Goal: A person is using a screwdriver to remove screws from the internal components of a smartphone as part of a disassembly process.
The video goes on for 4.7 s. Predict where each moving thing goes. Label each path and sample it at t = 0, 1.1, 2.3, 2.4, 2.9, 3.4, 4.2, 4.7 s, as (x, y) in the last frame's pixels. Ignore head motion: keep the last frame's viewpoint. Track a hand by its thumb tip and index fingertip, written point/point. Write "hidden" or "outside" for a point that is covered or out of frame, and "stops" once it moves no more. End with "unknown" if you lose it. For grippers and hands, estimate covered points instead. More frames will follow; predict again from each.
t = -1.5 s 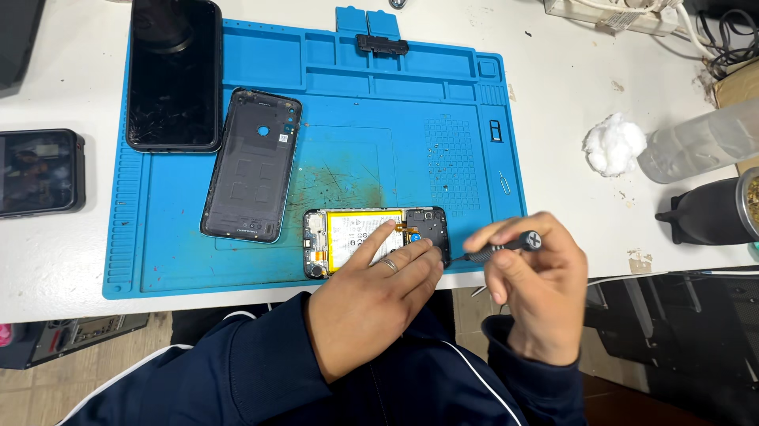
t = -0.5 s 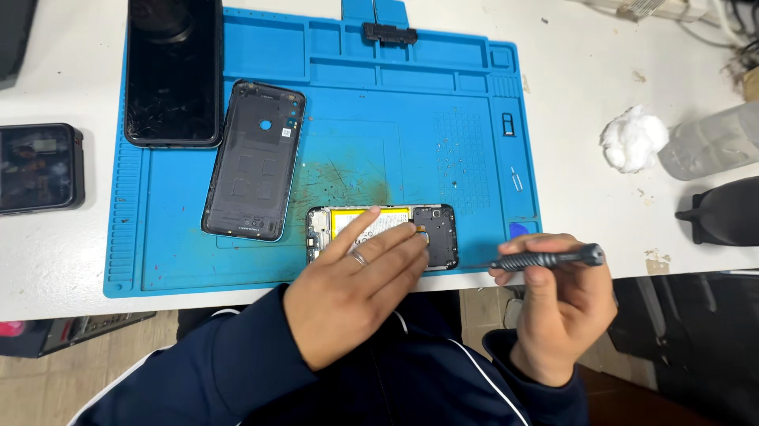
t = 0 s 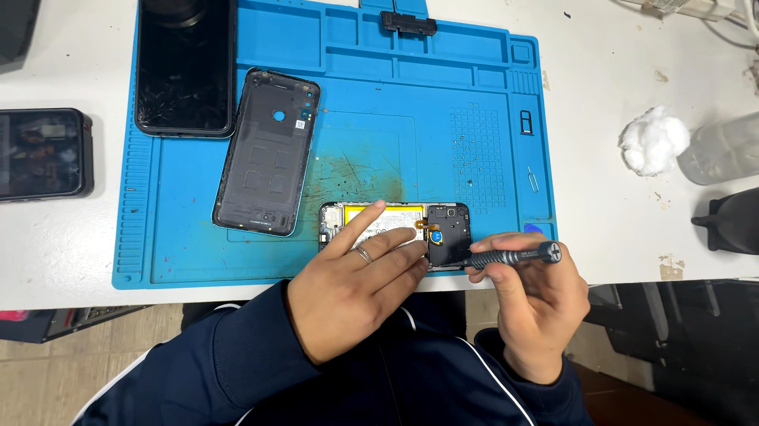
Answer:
gray metal precision screwdriver: (505, 257) (496, 271) (487, 263) (491, 256) (494, 266) (500, 270) (475, 333) (465, 334)
right hand: (493, 260)/(497, 251) (491, 272)/(477, 260) (492, 267)/(496, 232) (498, 256)/(500, 249) (486, 267)/(500, 260) (492, 278)/(489, 259) (466, 346)/(482, 336) (454, 342)/(468, 334)

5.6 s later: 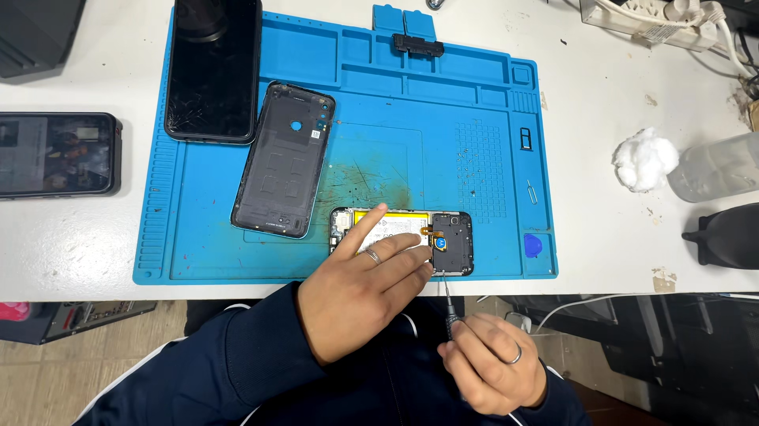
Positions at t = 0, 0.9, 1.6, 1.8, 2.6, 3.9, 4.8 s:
gray metal precision screwdriver: (454, 324) (501, 309) (502, 309) (502, 282) (492, 260) (478, 264) (480, 260)
right hand: (446, 344)/(451, 349) (495, 316)/(509, 304) (496, 314)/(509, 303) (493, 288)/(513, 261) (507, 264)/(486, 250) (484, 271)/(470, 257) (483, 261)/(468, 240)

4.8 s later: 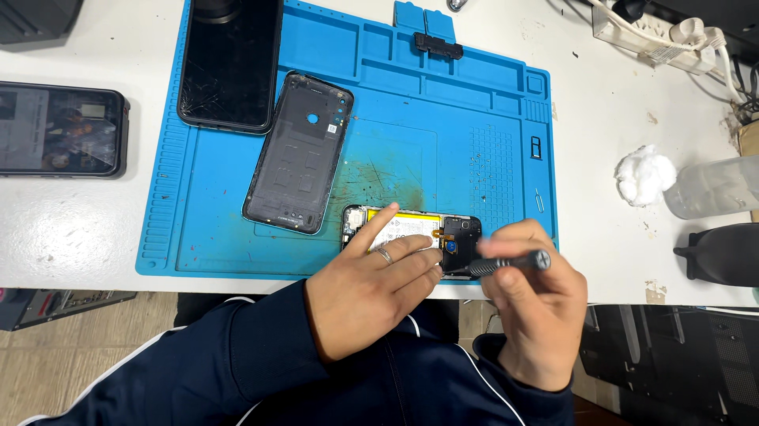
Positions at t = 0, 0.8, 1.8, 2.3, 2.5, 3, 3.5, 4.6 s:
gray metal precision screwdriver: (498, 265) (498, 260) (505, 275) (504, 264) (499, 263) (508, 253) stops
right hand: (502, 267)/(485, 245) (514, 262)/(500, 217) (514, 273)/(511, 272) (511, 270)/(510, 263) (502, 269)/(500, 256) (515, 257)/(524, 253) stops

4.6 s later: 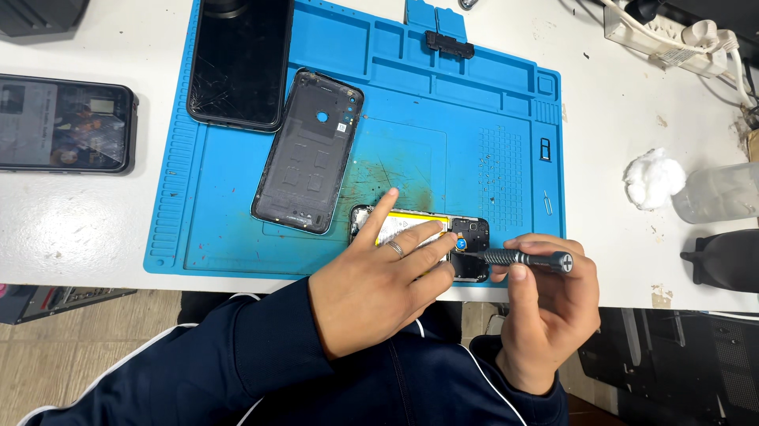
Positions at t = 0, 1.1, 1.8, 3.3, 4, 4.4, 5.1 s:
gray metal precision screwdriver: (515, 258) (508, 238) (501, 240) (521, 249) (505, 247) (503, 249) (511, 240)
left hand: (442, 284)/(440, 275) (441, 284)/(434, 277) (440, 282)/(432, 278) (434, 256)/(435, 261) (432, 252)/(429, 256) stops
right hand: (521, 262)/(531, 257) (521, 239)/(501, 244) (518, 239)/(495, 234) (558, 260)/(526, 246) (516, 249)/(527, 245) (512, 248)/(494, 242) (525, 237)/(530, 241)

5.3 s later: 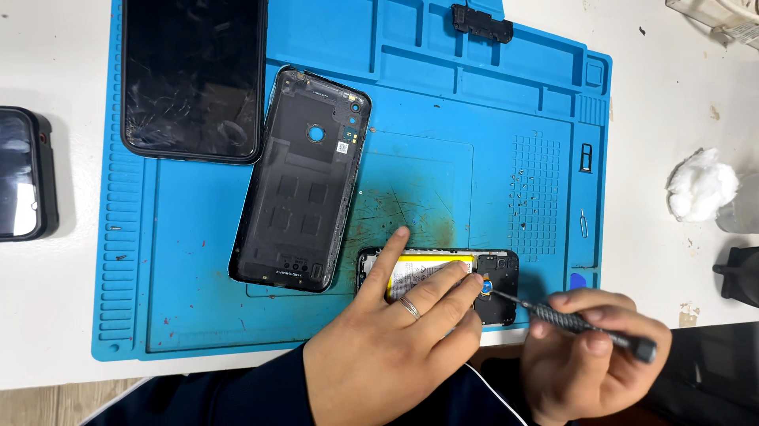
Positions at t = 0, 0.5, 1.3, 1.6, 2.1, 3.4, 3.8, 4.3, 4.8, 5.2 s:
gray metal precision screwdriver: (572, 322) (562, 337) (571, 328) (564, 336) (568, 332) (707, 345) (698, 334) (691, 332) (695, 337) (696, 338)
left hand: (465, 328)/(462, 325) (475, 336)/(504, 305) (478, 342)/(523, 306) (480, 344)/(519, 308) (473, 346)/(513, 309) (518, 297)/(506, 307) (502, 267)/(487, 280) (485, 276)/(482, 280) (520, 229)/(521, 241) (531, 190)/(534, 207)
right hand: (602, 337)/(600, 323) (599, 348)/(587, 337) (605, 337)/(591, 330) (598, 343)/(586, 336) (603, 341)/(590, 332) (750, 364)/(727, 352) (746, 355)/(717, 340) (740, 352)/(714, 339) (741, 355)/(716, 341) (745, 359)/(711, 339)

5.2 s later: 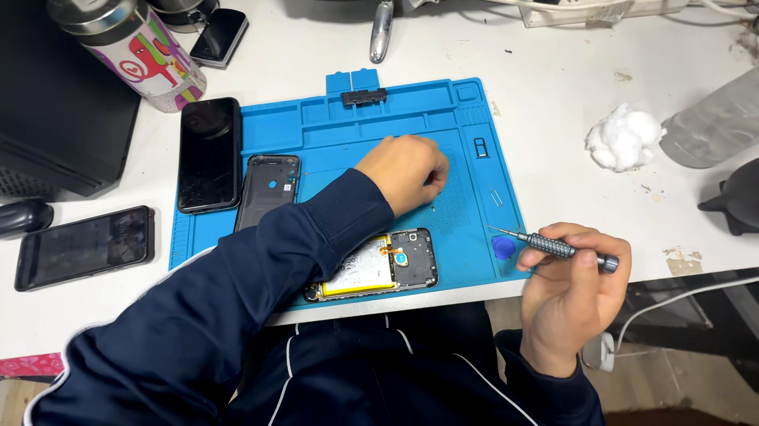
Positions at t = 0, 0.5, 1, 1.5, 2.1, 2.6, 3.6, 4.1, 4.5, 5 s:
gray metal precision screwdriver: (553, 246) (547, 235) (527, 244) (455, 260) (441, 245) (446, 245) (534, 239) (546, 235) stops
left hand: (424, 181)/(429, 192) (394, 213)/(398, 221) (384, 257)/(389, 259) (389, 274)/(396, 269) (387, 264)/(384, 276) (390, 264)/(385, 280) (405, 274)/(395, 299) (412, 166)/(420, 174) (426, 172)/(427, 178) (420, 181)/(428, 181)
right hand: (588, 249)/(574, 246) (547, 241)/(565, 234) (519, 244)/(538, 235) (452, 261)/(465, 251) (442, 239)/(447, 235) (446, 242)/(452, 235) (542, 234)/(549, 228) (556, 230)/(561, 223) stops

